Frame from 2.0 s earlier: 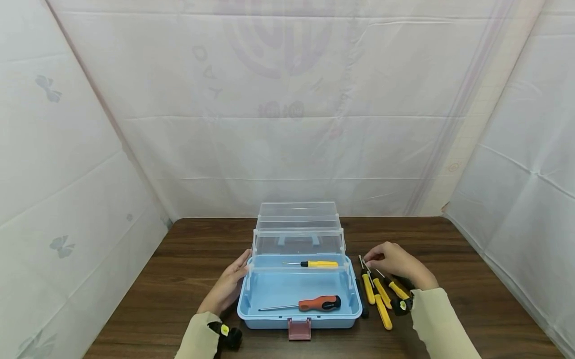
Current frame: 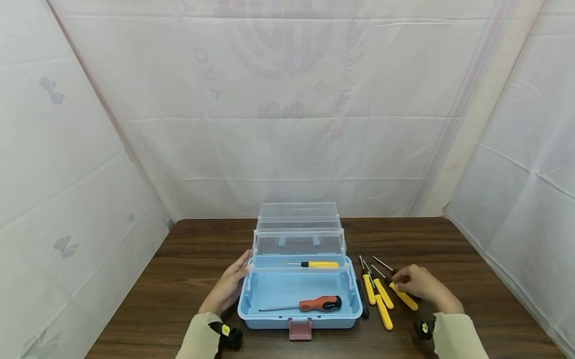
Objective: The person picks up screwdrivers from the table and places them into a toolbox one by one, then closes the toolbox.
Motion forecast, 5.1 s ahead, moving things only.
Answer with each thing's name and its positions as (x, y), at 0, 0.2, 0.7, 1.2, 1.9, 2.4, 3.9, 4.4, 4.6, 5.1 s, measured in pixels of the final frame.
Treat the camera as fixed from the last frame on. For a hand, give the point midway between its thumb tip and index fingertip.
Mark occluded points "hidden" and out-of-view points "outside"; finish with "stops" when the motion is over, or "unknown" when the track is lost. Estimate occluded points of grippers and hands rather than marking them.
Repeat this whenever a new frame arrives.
yellow screwdriver with black collar: (395, 287) (395, 287) (394, 286) (392, 286) (391, 286) (391, 286) (388, 281) (385, 275) (383, 272) (381, 266)
right hand: (388, 286) (388, 288) (391, 291) (391, 293) (389, 294) (389, 295) (386, 289) (384, 283) (383, 280) (380, 273)

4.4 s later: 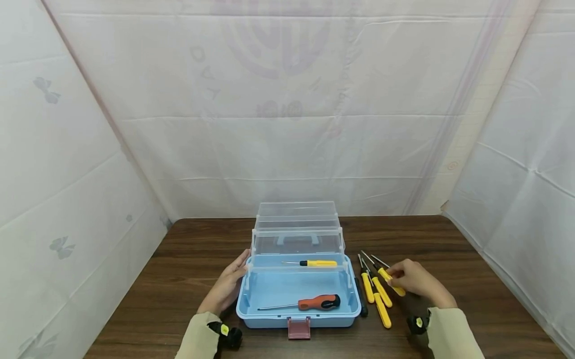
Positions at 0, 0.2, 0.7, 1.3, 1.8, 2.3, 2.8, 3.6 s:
yellow screwdriver with black collar: (384, 273) (382, 270) (379, 264) (375, 260) (369, 255) (361, 250) (353, 248) (335, 246)
right hand: (383, 281) (381, 278) (378, 272) (374, 267) (368, 261) (359, 256) (350, 253) (333, 249)

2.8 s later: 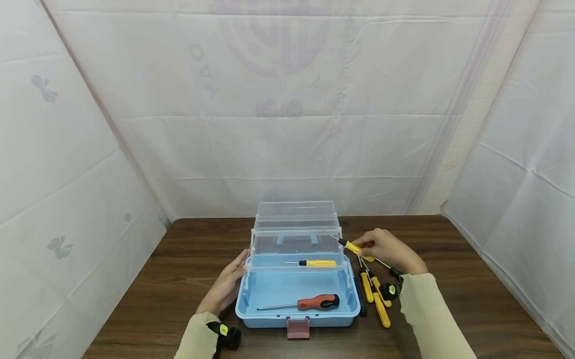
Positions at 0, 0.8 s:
yellow screwdriver with black collar: (352, 247) (334, 246)
right hand: (349, 252) (332, 249)

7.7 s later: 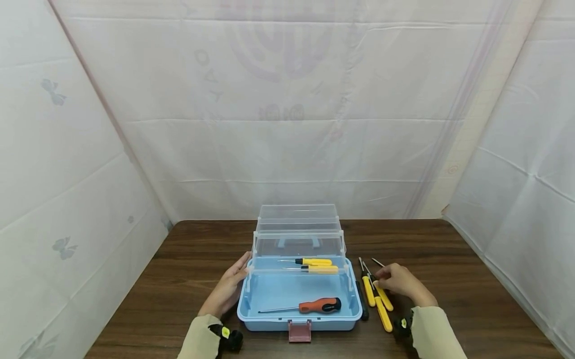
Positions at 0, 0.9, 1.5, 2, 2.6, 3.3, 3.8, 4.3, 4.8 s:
yellow screwdriver with black collar: (377, 286) (379, 285) (379, 284) (379, 283) (377, 278) (375, 268) (371, 262) (369, 257) (358, 250)
right hand: (371, 284) (374, 288) (374, 289) (374, 288) (373, 284) (370, 272) (366, 266) (363, 261) (352, 253)

